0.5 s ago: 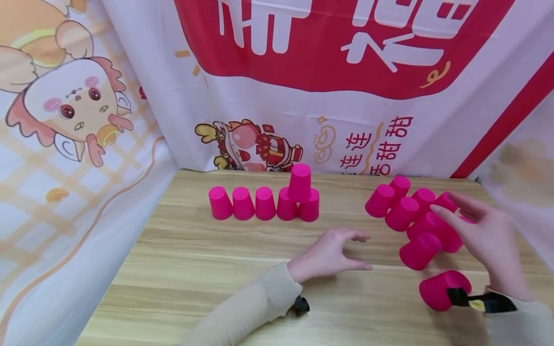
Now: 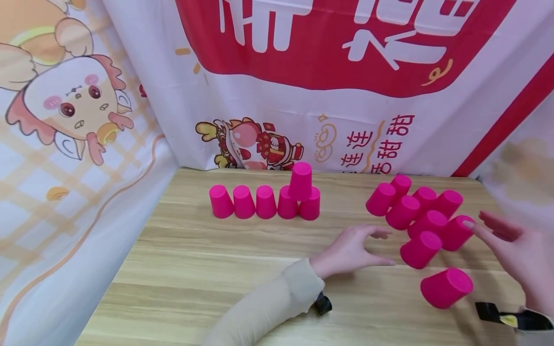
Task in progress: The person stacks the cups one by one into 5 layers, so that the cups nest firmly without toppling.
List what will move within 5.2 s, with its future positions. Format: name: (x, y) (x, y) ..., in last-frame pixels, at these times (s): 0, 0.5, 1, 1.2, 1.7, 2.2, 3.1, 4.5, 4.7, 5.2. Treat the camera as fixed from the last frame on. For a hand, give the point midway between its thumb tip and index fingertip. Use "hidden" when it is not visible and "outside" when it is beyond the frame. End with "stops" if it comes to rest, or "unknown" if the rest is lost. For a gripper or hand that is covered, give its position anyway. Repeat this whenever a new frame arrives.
pink plastic cup: (421, 250) (421, 250) (422, 250) (422, 249) (423, 252) (416, 236) (368, 218) (226, 179) stops
pink plastic cup: (446, 287) (446, 287) (446, 287) (445, 286) (443, 283) (438, 272) (436, 269) (430, 268) (420, 260) (380, 249)
left hand: (390, 246) (416, 233) (417, 233) (419, 236) (422, 246) (415, 231) (367, 213) (222, 171) stops

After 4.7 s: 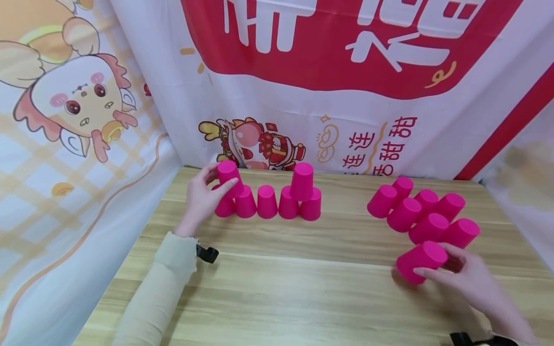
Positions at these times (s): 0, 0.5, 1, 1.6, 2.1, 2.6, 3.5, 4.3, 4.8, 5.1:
pink plastic cup: (421, 262) (380, 250) (337, 224) (308, 160) (276, 158) (276, 178) stops
left hand: (225, 170) (224, 169) (224, 170) (223, 170) (222, 169) (221, 169) (219, 164) (299, 208) (319, 212) (321, 211)
right hand: (417, 254) (374, 243) (332, 220) (306, 156) (270, 153) (269, 172) (284, 161) (364, 170) (399, 192) (416, 201)

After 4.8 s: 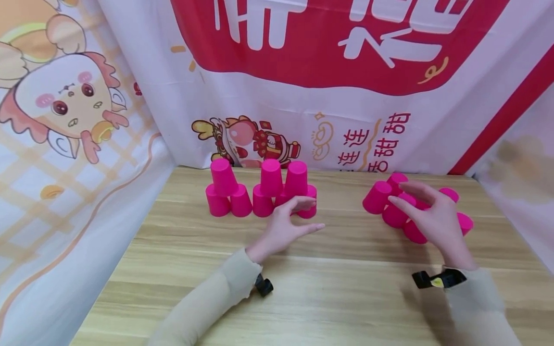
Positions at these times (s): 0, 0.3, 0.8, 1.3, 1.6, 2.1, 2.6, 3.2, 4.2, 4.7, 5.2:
pink plastic cup: (417, 232) (417, 232) (417, 232) (417, 232) (417, 232) (417, 232) (417, 232) (385, 238) (320, 221) (269, 190) (239, 155)
pink plastic cup: (464, 224) (464, 224) (464, 224) (464, 224) (455, 227) (451, 225) (439, 225) (408, 232) (403, 235) stops
left hand: (314, 210) (316, 209) (315, 205) (321, 208) (333, 211) (358, 213) (385, 221) (388, 232) (323, 217) (271, 185) (233, 149)
right hand: (393, 189) (410, 197) (423, 205) (448, 210) (452, 216) (456, 212) (433, 214) (403, 221) stops

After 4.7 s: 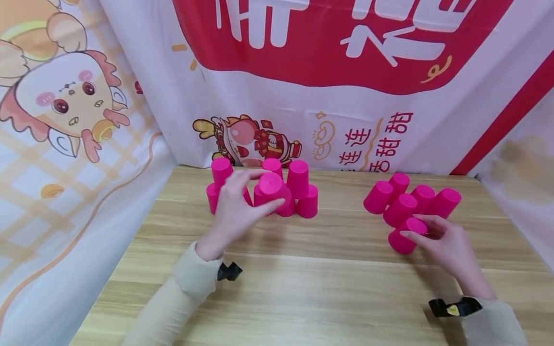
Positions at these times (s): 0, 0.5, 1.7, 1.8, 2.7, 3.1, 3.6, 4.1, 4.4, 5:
pink plastic cup: (271, 190) (240, 154) (249, 174) stops
pink plastic cup: (407, 235) (407, 235) (408, 235) (407, 235) (407, 235) (408, 235) (393, 227) (369, 212) (355, 205) (312, 193)
left hand: (272, 185) (235, 148) (248, 169) (248, 169) (247, 169) (245, 161) (248, 171) (252, 190) (256, 201) (266, 217)
right hand: (404, 224) (403, 223) (405, 223) (404, 223) (404, 225) (403, 228) (388, 220) (365, 206) (350, 199) (306, 187)

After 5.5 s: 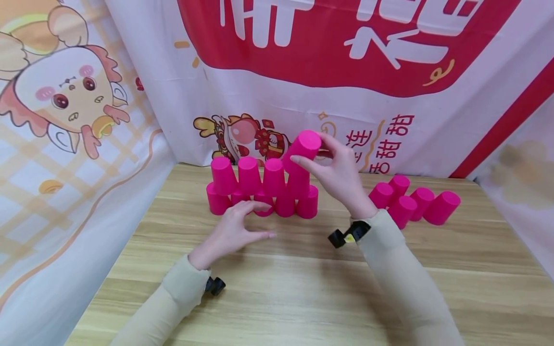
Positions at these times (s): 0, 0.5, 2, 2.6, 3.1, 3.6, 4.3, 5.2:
pink plastic cup: (301, 153) (287, 149) stops
pink plastic cup: (381, 195) (381, 195) (381, 195) (381, 195) (381, 195) (385, 197) (388, 201) (379, 206)
left hand: (268, 221) (269, 220) (318, 236) (353, 212) (375, 193) (381, 189) (382, 193) (377, 200)
right hand: (294, 147) (279, 142) (353, 188) (401, 192) (400, 201) stops

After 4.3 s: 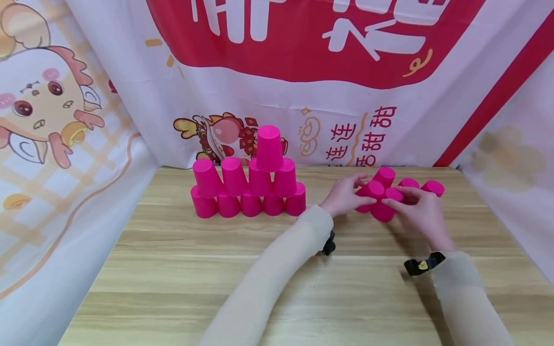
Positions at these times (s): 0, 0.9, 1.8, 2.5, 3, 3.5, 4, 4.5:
pink plastic cup: (370, 195) (362, 201) (340, 219) (316, 226) (276, 216) (234, 185) (207, 150) (206, 145)
left hand: (368, 187) (363, 194) (344, 213) (322, 222) (283, 213) (238, 177) (205, 141) (205, 134)

